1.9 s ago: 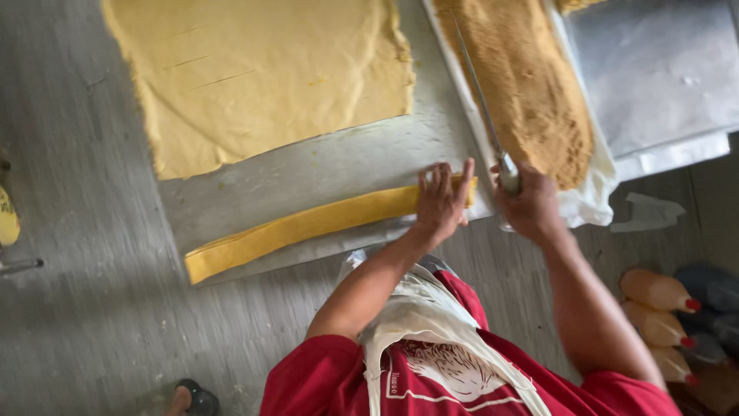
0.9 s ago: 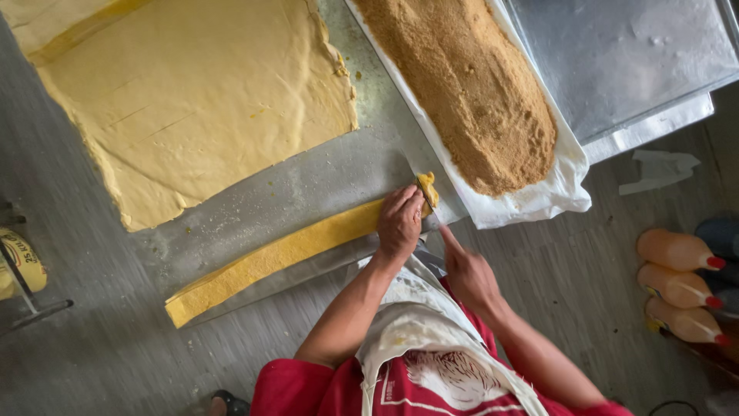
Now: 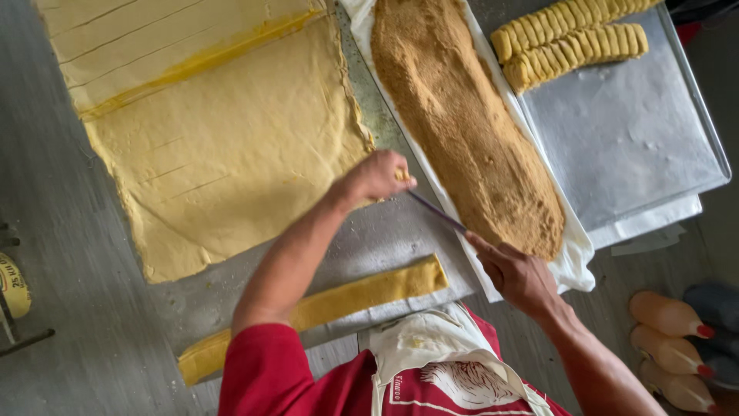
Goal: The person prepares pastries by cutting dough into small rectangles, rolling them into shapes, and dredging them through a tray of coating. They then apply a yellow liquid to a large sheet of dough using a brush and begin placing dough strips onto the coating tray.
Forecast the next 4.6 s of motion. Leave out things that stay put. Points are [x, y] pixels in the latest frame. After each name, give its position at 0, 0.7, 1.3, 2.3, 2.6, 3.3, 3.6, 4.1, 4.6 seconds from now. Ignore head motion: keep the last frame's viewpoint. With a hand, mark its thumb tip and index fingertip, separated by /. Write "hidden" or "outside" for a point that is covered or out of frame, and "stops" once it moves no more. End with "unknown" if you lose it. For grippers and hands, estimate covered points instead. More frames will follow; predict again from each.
kitchen knife with iridescent blade and white handle: [439, 214] [443, 217] [456, 295] [447, 325] [426, 281] [420, 308] [409, 304] [412, 328] [408, 335]
left hand: [414, 185]/[401, 184] [402, 170]/[404, 171] [435, 270]/[434, 258] [419, 280]/[418, 274] [419, 283]/[417, 277] [403, 286]/[404, 283] [392, 290]/[391, 282] [388, 286]/[387, 280] [378, 287]/[379, 281]
right hand: [481, 263]/[470, 237] [471, 268]/[468, 240] [479, 355]/[476, 324] [468, 367]/[463, 335] [446, 334]/[444, 306] [449, 368]/[444, 335] [438, 366]/[434, 333] [435, 382]/[430, 349] [429, 391]/[425, 358]

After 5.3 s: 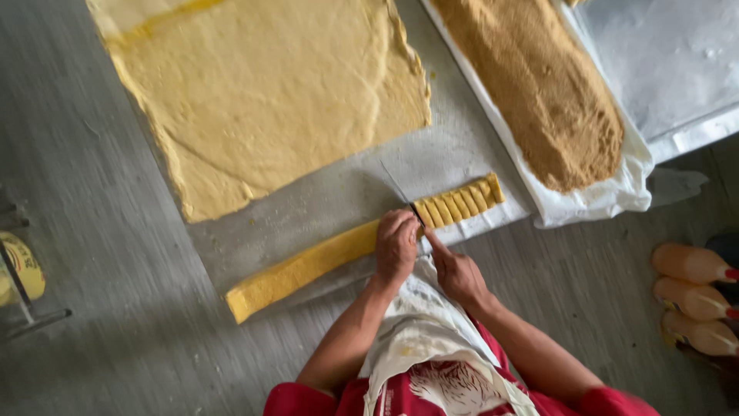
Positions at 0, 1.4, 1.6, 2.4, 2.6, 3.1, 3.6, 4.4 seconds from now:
kitchen knife with iridescent blade and white handle: [415, 213] [415, 262] [391, 232] [371, 228] [382, 250] [372, 245] [369, 250] [356, 260]
long folded yellow dough strip: [359, 240] [347, 253] [344, 254] [335, 255] [333, 256] [325, 261] [369, 236] [368, 239]
left hand: [415, 226]/[414, 221] [392, 237]/[391, 234] [389, 241]/[388, 235] [376, 246]/[375, 242] [369, 248]/[367, 237] [366, 251]/[364, 244] [359, 251]/[358, 244] [350, 256]/[347, 252]
right hand: [434, 255]/[429, 226] [441, 306]/[434, 279] [415, 277]/[409, 251] [398, 279]/[393, 254] [403, 292]/[398, 265] [399, 291]/[395, 265] [393, 290]/[388, 264] [383, 298]/[376, 273]

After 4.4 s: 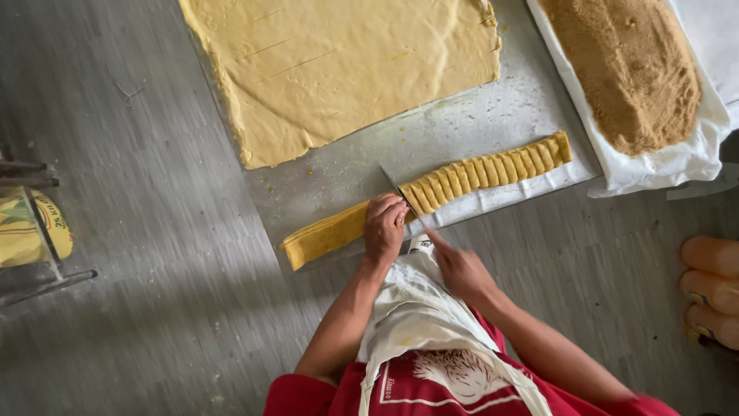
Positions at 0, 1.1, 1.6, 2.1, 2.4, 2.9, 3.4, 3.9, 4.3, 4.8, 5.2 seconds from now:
kitchen knife with iridescent blade and white handle: [413, 213] [393, 194] [381, 202] [374, 203] [400, 250] [396, 259] [384, 257] [387, 269] [372, 255] [371, 260] [354, 246]
left hand: [407, 209]/[404, 204] [396, 215]/[396, 208] [387, 218]/[384, 212] [379, 223]/[378, 216] [375, 220]/[374, 215] [375, 223]/[371, 218] [363, 225]/[361, 218] [356, 229]/[353, 223] [349, 231]/[347, 225] [347, 233]/[343, 225] [343, 236]/[337, 228]
right hand: [439, 253]/[432, 228] [415, 239]/[409, 215] [403, 239]/[397, 214] [397, 243]/[392, 217] [419, 279]/[414, 254] [421, 304]/[412, 277] [415, 305]/[405, 277] [409, 303]/[399, 275] [404, 301]/[397, 274] [400, 307]/[393, 281] [375, 280]/[368, 254]

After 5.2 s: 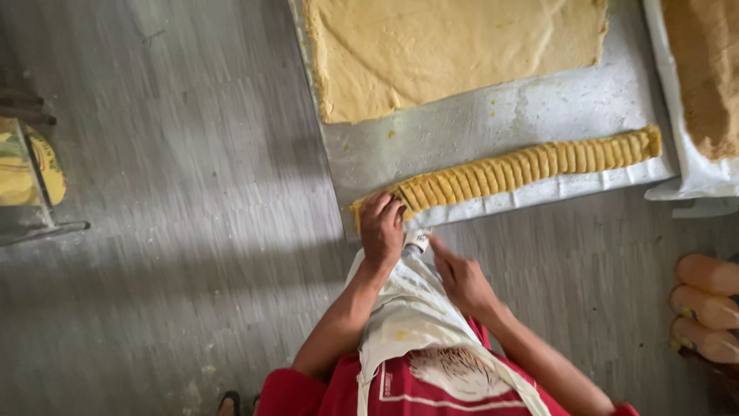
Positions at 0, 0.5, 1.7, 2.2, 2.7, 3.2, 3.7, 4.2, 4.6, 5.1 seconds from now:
kitchen knife with iridescent blade and white handle: [418, 222] [386, 225] [376, 240] [356, 224] [341, 205] [344, 221] [340, 220] [351, 243] [353, 236] [379, 210]
long folded yellow dough strip: [503, 172] [488, 176] [483, 162] [484, 164] [484, 167] [490, 168] [483, 164] [489, 164] [486, 162] [502, 167]
small dough end slice: hidden hidden hidden hidden hidden hidden hidden hidden [340, 209] [322, 190]
left hand: [400, 211]/[397, 202] [376, 215]/[372, 207] [361, 210]/[354, 201] [348, 209]/[342, 198] [350, 214]/[343, 203] [349, 216]/[344, 206] [345, 216]/[341, 207] [349, 215]/[343, 209] [339, 212]/[329, 204] [319, 190]/[308, 183]
right hand: [438, 259]/[432, 232] [410, 264]/[406, 241] [412, 289]/[406, 261] [383, 266]/[380, 240] [363, 241]/[361, 218] [366, 251]/[365, 227] [363, 253]/[362, 228] [386, 285]/[382, 257] [379, 275]/[376, 250] [418, 260]/[413, 232]

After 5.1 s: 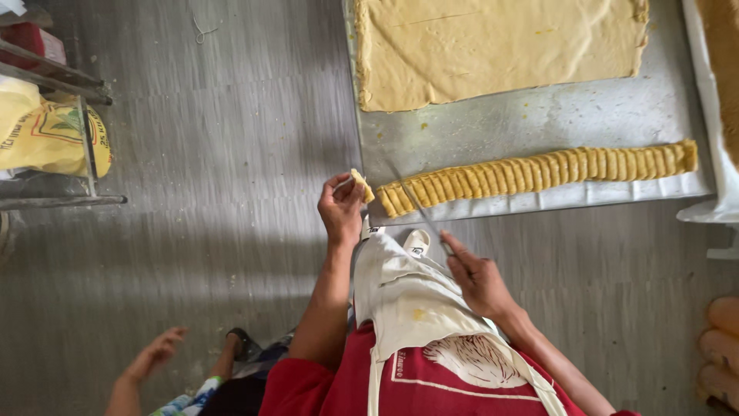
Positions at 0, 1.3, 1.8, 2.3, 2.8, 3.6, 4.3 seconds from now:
kitchen knife with iridescent blade and white handle: [420, 209] [630, 124] [626, 105] stops
long folded yellow dough strip: [536, 172] [536, 172] [535, 183] [504, 192] [519, 179] [512, 188] [502, 190]
small dough end slice: [361, 186] [620, 32] hidden hidden hidden hidden hidden
left hand: [359, 186]/[350, 178] [652, 16]/[633, 7] [626, 166]/[613, 158] [602, 178]/[607, 160] [613, 169]/[588, 155] [597, 185]/[569, 160] [592, 190]/[564, 161]
right hand: [451, 261]/[447, 234] [657, 133]/[651, 121] [649, 170]/[645, 160] [631, 155]/[624, 159] [643, 159]/[646, 155] [643, 160]/[644, 159] [629, 171]/[623, 161]

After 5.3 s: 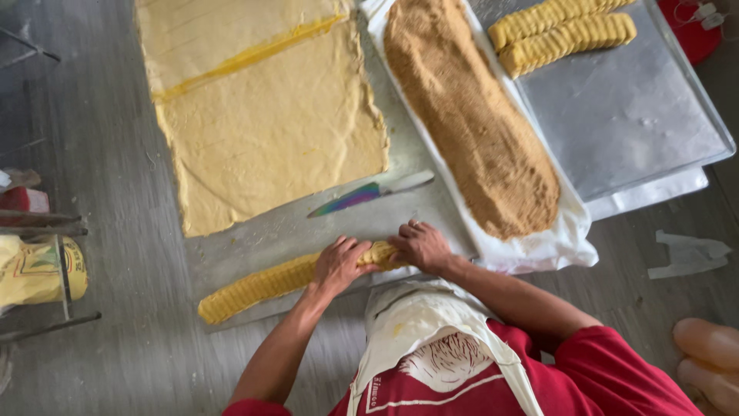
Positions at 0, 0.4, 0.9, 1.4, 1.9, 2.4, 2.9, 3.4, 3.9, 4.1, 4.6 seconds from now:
long folded yellow dough strip: [298, 274] [260, 287] [260, 287] [260, 287] [260, 287] [260, 287] [262, 275] [274, 265] [269, 257] [271, 257] [269, 265]
row of sliced yellow dough pieces: hidden [541, 137] [585, 103] [570, 97] [575, 91] [553, 48] [553, 48] [553, 48] [553, 48] [553, 48] hidden
left hand: [377, 270]/[368, 244] [540, 149]/[523, 123] [557, 138]/[552, 94] [534, 125]/[528, 101] [547, 114]/[533, 90] [449, 131]/[435, 135] [251, 260]/[237, 253] [269, 260]/[258, 256] [269, 261]/[259, 247] [276, 262]/[266, 248] [270, 271]/[262, 254]
right hand: [392, 262]/[389, 241] [565, 139]/[558, 117] [614, 111]/[626, 65] [598, 104]/[626, 65] [594, 98]/[618, 60] [573, 90]/[575, 72] [339, 246]/[338, 226] [299, 242]/[312, 239] [292, 249]/[294, 234] [289, 251]/[293, 237] [289, 255]/[293, 242]

